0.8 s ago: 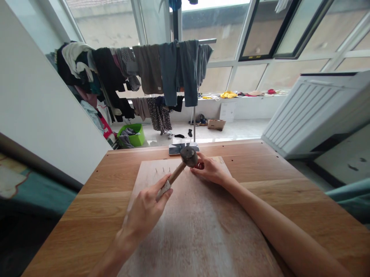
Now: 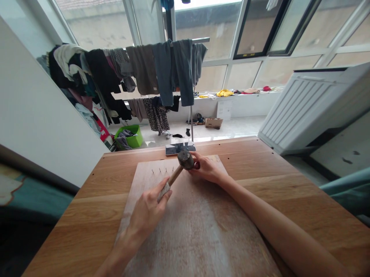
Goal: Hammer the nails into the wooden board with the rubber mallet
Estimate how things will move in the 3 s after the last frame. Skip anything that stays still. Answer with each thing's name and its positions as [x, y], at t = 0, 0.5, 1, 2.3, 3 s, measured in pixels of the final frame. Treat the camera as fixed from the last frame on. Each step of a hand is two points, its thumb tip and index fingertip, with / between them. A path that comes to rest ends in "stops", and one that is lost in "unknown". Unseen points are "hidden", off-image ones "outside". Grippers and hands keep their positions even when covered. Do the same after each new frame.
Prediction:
rubber mallet with wooden handle: [176, 172] [157, 164] [155, 162] [159, 164] [166, 166]
thin steel nail: [163, 196] [163, 196] hidden [197, 162] [196, 168]
left hand: [169, 191]/[169, 178] [153, 188]/[151, 175] [151, 186]/[150, 174] [155, 188]/[152, 176] [160, 191]/[158, 177]
right hand: [190, 170]/[185, 155] [181, 172]/[179, 168] [163, 199]/[165, 201] [199, 161]/[196, 161] [197, 168]/[194, 161]

